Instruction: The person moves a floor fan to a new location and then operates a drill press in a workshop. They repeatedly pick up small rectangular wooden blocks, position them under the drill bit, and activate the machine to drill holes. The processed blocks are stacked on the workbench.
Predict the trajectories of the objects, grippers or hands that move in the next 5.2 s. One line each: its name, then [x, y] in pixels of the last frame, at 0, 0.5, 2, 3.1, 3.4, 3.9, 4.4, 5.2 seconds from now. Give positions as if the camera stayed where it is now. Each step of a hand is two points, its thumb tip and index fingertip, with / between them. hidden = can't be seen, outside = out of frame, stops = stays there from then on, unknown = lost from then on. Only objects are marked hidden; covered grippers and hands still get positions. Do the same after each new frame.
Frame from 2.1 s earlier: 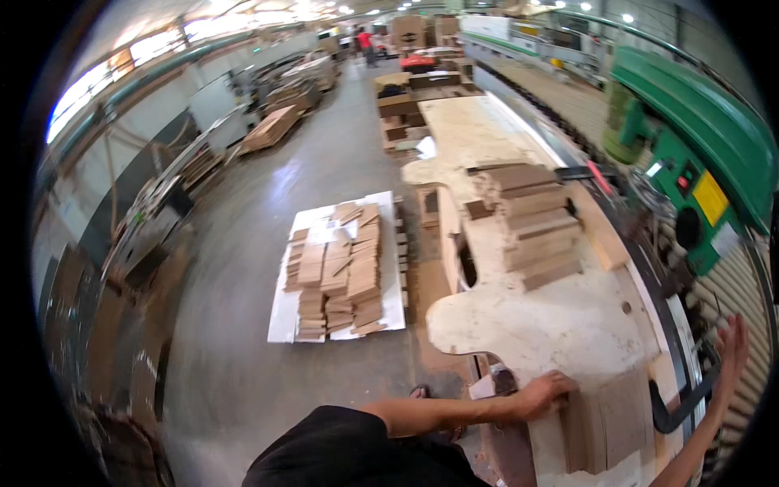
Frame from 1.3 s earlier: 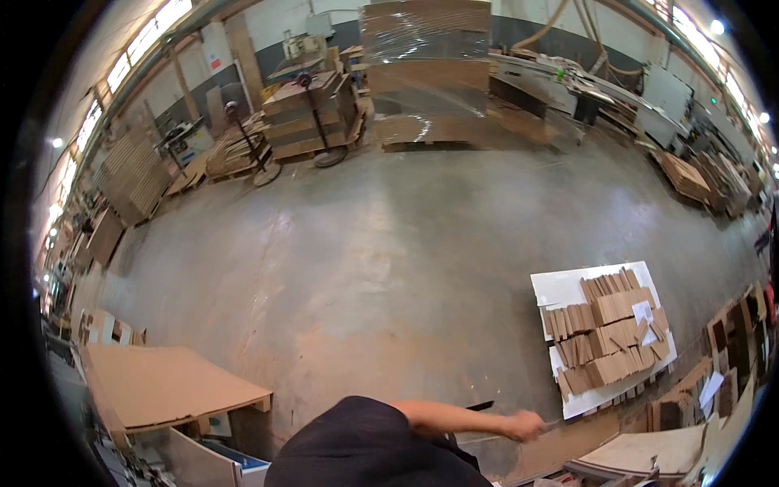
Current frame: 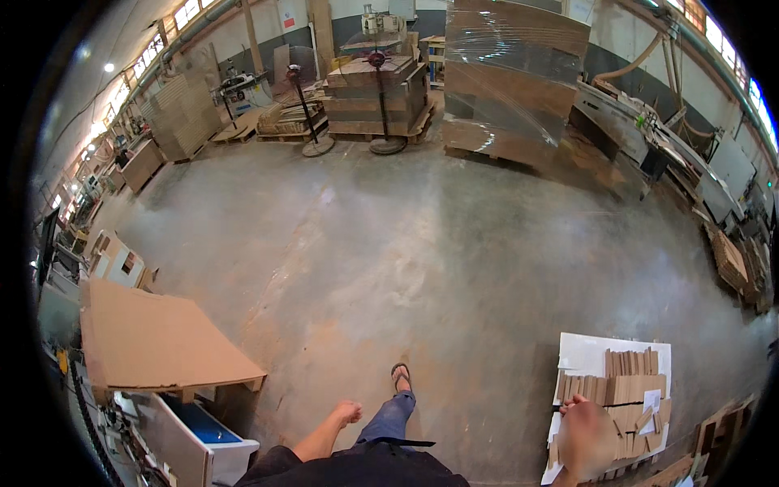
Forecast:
left hand: [361, 404]/[362, 409] [354, 307]/[354, 311] [381, 119]/[385, 125] [390, 101]/[392, 101] [390, 100]/[390, 101] [411, 88]/[412, 92] [390, 57]/[384, 64] [385, 56]/[378, 62]
right hand: [571, 407]/[575, 397] [500, 249]/[502, 247] [438, 50]/[437, 54] [375, 50]/[372, 53] stops

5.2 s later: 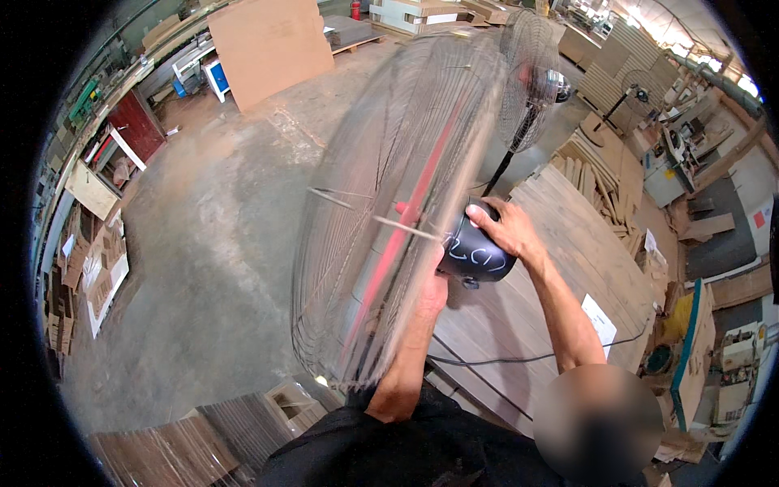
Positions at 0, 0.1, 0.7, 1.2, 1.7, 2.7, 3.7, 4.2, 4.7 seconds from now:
pedestal fan with wire cage and red blades: [414, 225] [430, 221] [442, 222] [439, 212] [459, 229] [471, 220] hidden hidden hidden
left hand: [432, 246]/[433, 227] [429, 240]/[435, 225] [447, 254]/[448, 237] [472, 311]/[470, 294] [432, 373]/[431, 365] [300, 273]/[298, 276] [188, 252]/[190, 257] [155, 211]/[157, 212] [143, 199]/[146, 200]
right hand: [468, 213]/[485, 204] [475, 212]/[485, 200] [496, 212]/[495, 207] [509, 223]/[513, 210] [522, 255]/[536, 239] [348, 210]/[352, 210] [301, 113]/[299, 117] [156, 56]/[156, 57] [130, 56]/[129, 58]

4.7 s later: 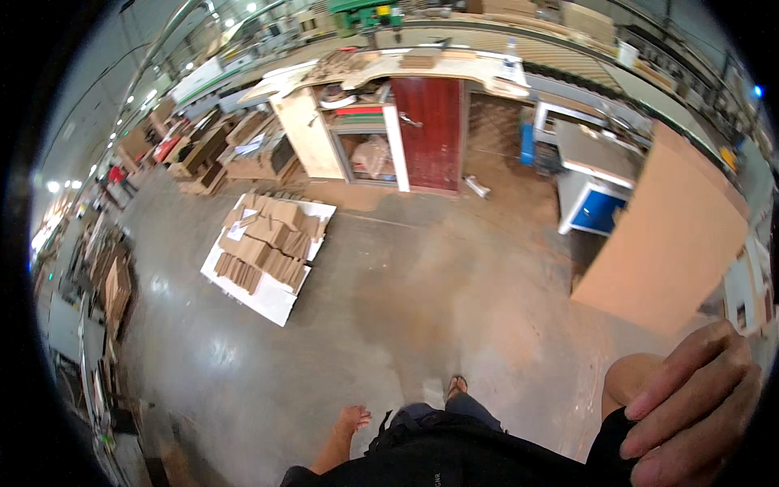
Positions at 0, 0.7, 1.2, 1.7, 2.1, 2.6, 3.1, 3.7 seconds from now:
small rectangular wooden block: hidden hidden hidden [369, 63] [368, 69] [384, 68] [403, 65] [402, 58]
left hand: [364, 407]/[369, 408] [356, 267]/[359, 272] [348, 128]/[349, 131] [371, 72]/[370, 70] [372, 76]/[371, 74] [379, 74]/[381, 70] [400, 66]/[403, 65] [397, 61]/[396, 59]
right hand: [658, 484]/[650, 475] [389, 22]/[379, 17] [447, 55]/[446, 53] [436, 42]/[437, 42] [452, 52]/[454, 53] [449, 54]/[451, 56] [439, 25]/[440, 27] [420, 13]/[420, 16]

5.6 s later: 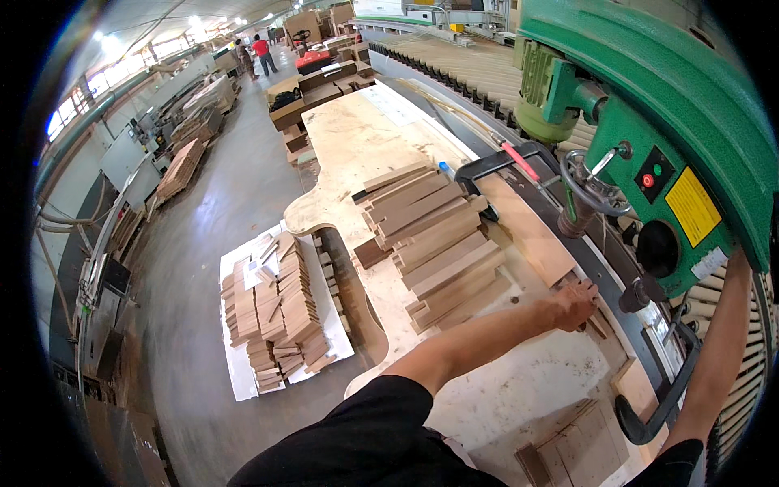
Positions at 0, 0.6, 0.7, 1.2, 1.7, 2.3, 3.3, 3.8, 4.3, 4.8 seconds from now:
small rectangular wooden block: [593, 319] [590, 322] [593, 318] [601, 314] [584, 294] [594, 311] [585, 301] [593, 307] [584, 304] [585, 304]
drill press feed lever with black grip: hidden hidden hidden hidden hidden [745, 239] [699, 275] [703, 273] [708, 270] [712, 268]
left hand: [579, 318]/[588, 305] [578, 328]/[580, 326] [581, 324]/[581, 320] [586, 297]/[593, 285] [565, 275]/[567, 242] [602, 332]/[600, 273] [577, 294]/[592, 269] [582, 296]/[596, 276] [573, 293]/[586, 273] [576, 305]/[577, 294]
right hand: [735, 197]/[729, 191] [746, 209]/[741, 202] [747, 208]/[742, 201] [759, 211]/[755, 202] [764, 201]/[761, 183] [768, 243]/[766, 231] [705, 310]/[710, 299] [665, 296]/[668, 283] [653, 291]/[658, 280] [725, 302]/[727, 293]

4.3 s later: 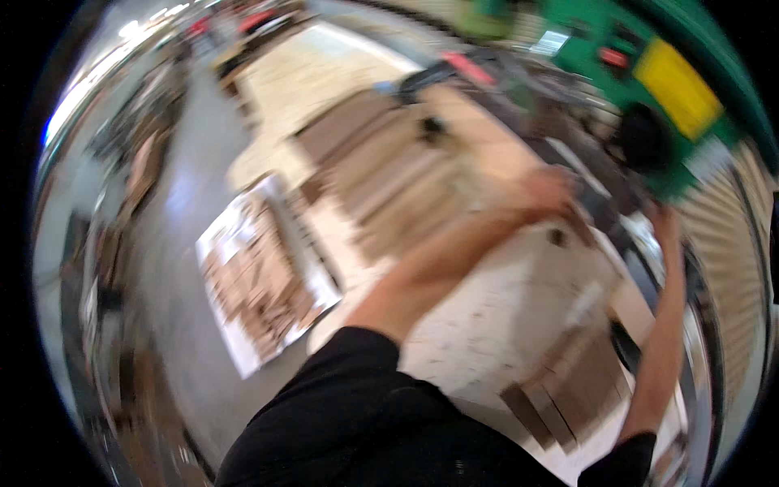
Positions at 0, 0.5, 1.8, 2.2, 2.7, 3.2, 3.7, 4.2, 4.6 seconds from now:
small rectangular wooden block: [577, 222] [583, 224] [605, 253] [604, 249] [559, 314] [531, 425] [535, 431] stops
drill press feed lever with black grip: [716, 192] [721, 190] [649, 186] hidden hidden hidden hidden [742, 209] [728, 188]
left hand: [563, 209]/[576, 187] [567, 223]/[567, 210] [578, 230]/[572, 224] [576, 227]/[578, 213] [500, 283]/[517, 273] [484, 390]/[516, 381] [512, 420]/[532, 361] [469, 291]/[468, 255] [451, 257]/[453, 227]
right hand: [654, 211]/[659, 199] [738, 233]/[739, 224] [636, 182]/[649, 175] [733, 236]/[733, 228] [749, 220]/[747, 215] [747, 213]/[744, 211] [749, 218]/[746, 214] [749, 232]/[749, 221] [746, 227]/[750, 213]

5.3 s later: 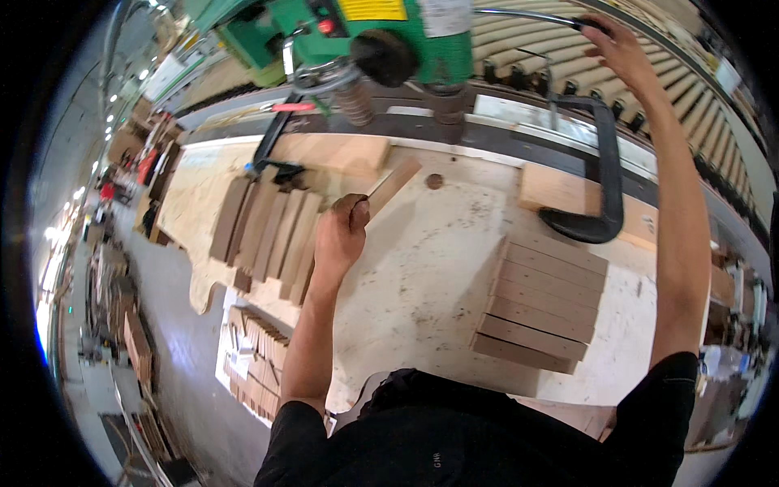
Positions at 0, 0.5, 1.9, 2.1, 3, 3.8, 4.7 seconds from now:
small rectangular wooden block: [386, 191] [433, 196] [435, 159] [438, 158] [477, 166] [476, 165] [484, 167]
drill press feed lever with black grip: [536, 16] [531, 22] hidden [503, 79] [519, 48] [501, 77] [554, 32]
left hand: [359, 206]/[363, 203] [412, 192]/[423, 182] [416, 161]/[417, 151] [417, 161]/[417, 152] [449, 165]/[437, 158] stops
right hand: [583, 28]/[581, 18] [579, 38]/[580, 28] [478, 95]/[490, 78] [503, 96]/[512, 81] [559, 80]/[565, 70] [502, 97]/[511, 92] [582, 55]/[581, 49]

